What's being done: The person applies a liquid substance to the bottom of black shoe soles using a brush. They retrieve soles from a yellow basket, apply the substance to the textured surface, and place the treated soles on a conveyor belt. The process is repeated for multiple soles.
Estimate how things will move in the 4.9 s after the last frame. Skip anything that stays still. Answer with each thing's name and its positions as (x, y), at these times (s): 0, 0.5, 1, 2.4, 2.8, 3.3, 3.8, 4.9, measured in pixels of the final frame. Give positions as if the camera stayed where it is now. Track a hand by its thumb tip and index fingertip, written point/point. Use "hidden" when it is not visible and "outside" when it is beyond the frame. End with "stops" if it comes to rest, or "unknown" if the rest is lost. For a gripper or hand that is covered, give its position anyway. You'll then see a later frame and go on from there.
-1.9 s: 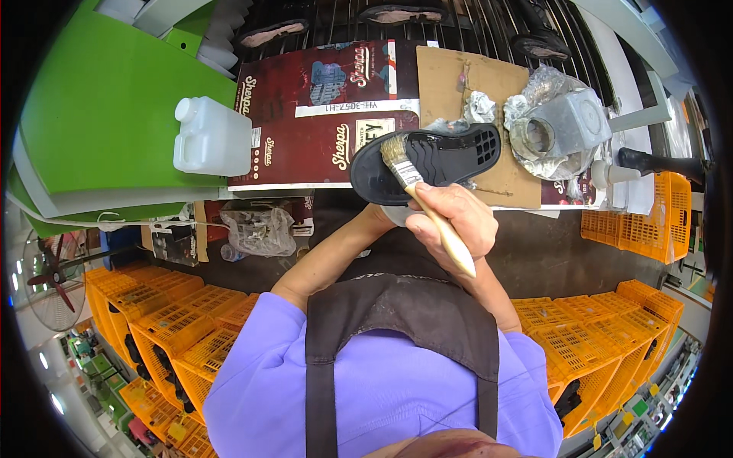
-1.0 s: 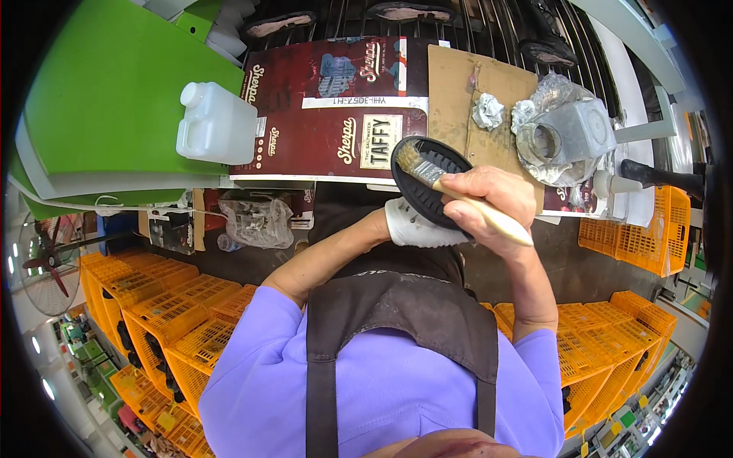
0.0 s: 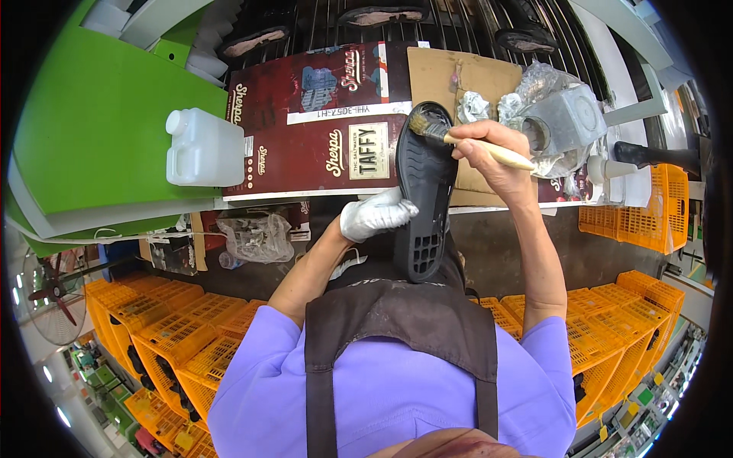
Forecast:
black shoe sole: (424, 192) (412, 181) (404, 166) (421, 192) (417, 210) (426, 222) (422, 206) (428, 193)
wooden-handled brush: (467, 143) (458, 162) (446, 191) (444, 221) (442, 221) (448, 221) (490, 214) (500, 164)
left hand: (412, 213)/(434, 194) (380, 178)/(424, 185) (369, 155)/(415, 161) (428, 195)/(443, 179) (427, 232)/(441, 212) (417, 239)/(438, 217) (416, 167)/(438, 209) (401, 175)/(441, 191)
right hand: (458, 144)/(452, 133) (445, 169)/(440, 154) (433, 200)/(433, 180) (445, 249)/(435, 223) (450, 248)/(431, 229) (459, 244)/(438, 240) (494, 230)/(479, 223) (495, 168)/(493, 154)

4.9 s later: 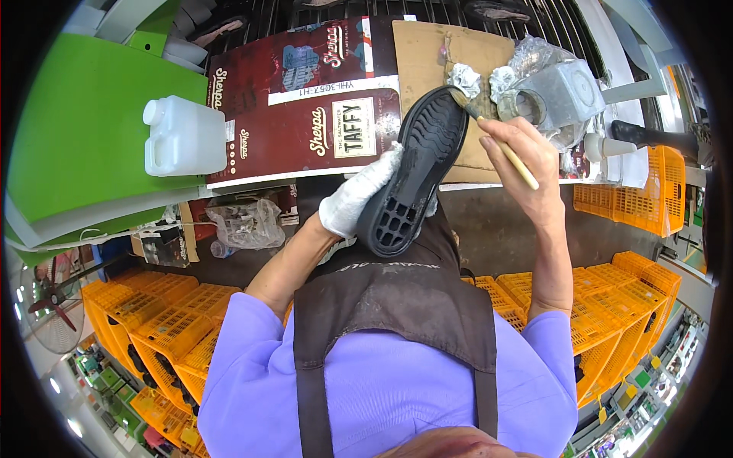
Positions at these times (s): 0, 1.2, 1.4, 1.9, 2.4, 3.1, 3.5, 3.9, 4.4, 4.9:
black shoe sole: (417, 169) (391, 145) (398, 159) (390, 162) (392, 161) (398, 160) (386, 153) (384, 148) (371, 140) (339, 126)
wooden-handled brush: (495, 137) (438, 207) (470, 116) (455, 135) (467, 139) (470, 102) (411, 208) (427, 224) (404, 202) (405, 194)
left hand: (387, 150)/(431, 167) (348, 131)/(402, 136) (360, 141)/(413, 150) (357, 146)/(404, 156) (360, 153)/(408, 159) (372, 167)/(404, 167) (339, 136)/(393, 133) (337, 127)/(394, 129) (332, 125)/(376, 121) (315, 139)/(342, 110)
right hand: (489, 142)/(487, 126) (435, 212)/(424, 191) (466, 119)/(457, 109) (452, 151)/(442, 134) (456, 144)/(457, 127) (452, 100)/(453, 110) (423, 227)/(403, 215) (419, 240)/(407, 226) (409, 218)/(394, 208) (393, 193)/(389, 185)

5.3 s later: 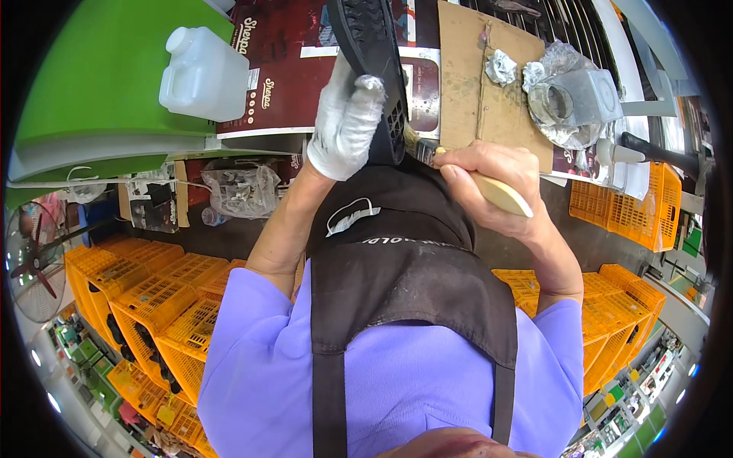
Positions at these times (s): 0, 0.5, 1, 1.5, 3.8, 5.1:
black shoe sole: (376, 71) (362, 52) (433, 92) hidden hidden hidden
wooden-handled brush: (464, 172) (456, 133) (534, 137) (548, 170) (551, 99) hidden
left hand: (367, 81)/(375, 46) (362, 102)/(381, 65) (397, 79)/(449, 88) unknown
right hand: (447, 167)/(446, 162) (466, 99)/(451, 121) (562, 133)/(555, 132) (576, 169)/(569, 169) (477, 221)/(471, 227) (598, 308)/(596, 302)

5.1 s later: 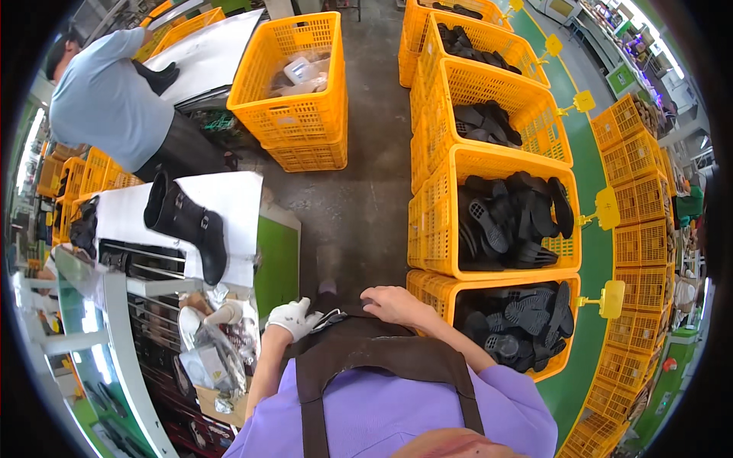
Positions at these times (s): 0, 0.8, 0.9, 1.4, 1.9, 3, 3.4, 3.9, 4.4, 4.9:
stack of black shoe soles: hidden hidden hidden hidden (435, 6) (432, 12) outside outside outside outside
left hand: (319, 313)/(308, 302) (399, 76)/(391, 74) (403, 67)/(395, 66) (391, 18)/(386, 23) outside outside outside outside outside outside
right hand: (367, 307)/(366, 297) (439, 103)/(439, 103) (441, 87)/(440, 87) (408, 15)/(407, 16) (430, 9)/(432, 11) (422, 13)/(428, 14) outside outside outside outside

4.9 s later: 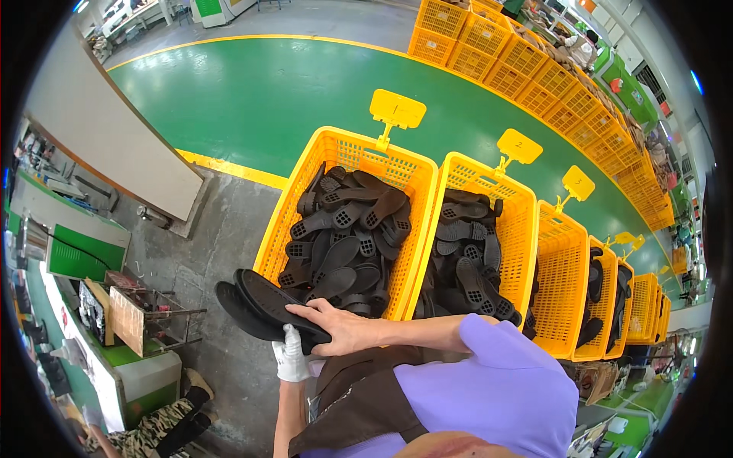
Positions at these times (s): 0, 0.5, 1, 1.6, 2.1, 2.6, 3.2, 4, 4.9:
stack of black shoe soles: (273, 311) (272, 325) (285, 325) (279, 331) (283, 348) (286, 358) (282, 345) (299, 367) (307, 335)
left hand: (286, 323)/(288, 308) (257, 337)/(277, 325) (275, 340)/(285, 321) (271, 356)/(289, 337) (286, 356)/(290, 344) (287, 363)/(293, 351) (275, 345)/(285, 338) (269, 377)/(292, 356) (292, 325)/(291, 310)
right hand: (318, 351)/(293, 304) (335, 341)/(307, 294) (317, 359)/(295, 314) (315, 364)/(291, 329) (331, 285)/(330, 274) (361, 246)/(361, 235) (321, 240)/(318, 234) (338, 313)/(336, 300) (301, 336)/(296, 299)

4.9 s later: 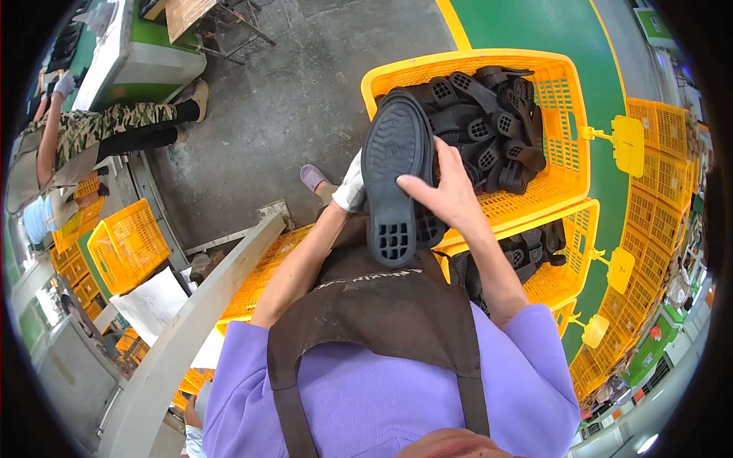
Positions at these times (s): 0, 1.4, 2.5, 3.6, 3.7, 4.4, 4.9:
stack of black shoe soles: (401, 177) (385, 176) (354, 228) (336, 412) (341, 419) (372, 438) (397, 447)
left hand: (393, 149)/(402, 134) (372, 166)/(384, 147) (326, 222)/(331, 200) (330, 393)/(315, 387) (336, 403)/(322, 397) (379, 425)/(372, 424) (401, 438)/(398, 432)
right hand: (406, 179)/(432, 137) (460, 190)/(457, 152) (462, 166)/(471, 159) (341, 434)/(313, 443) (357, 439)/(327, 447) (381, 448)/(375, 454) outside

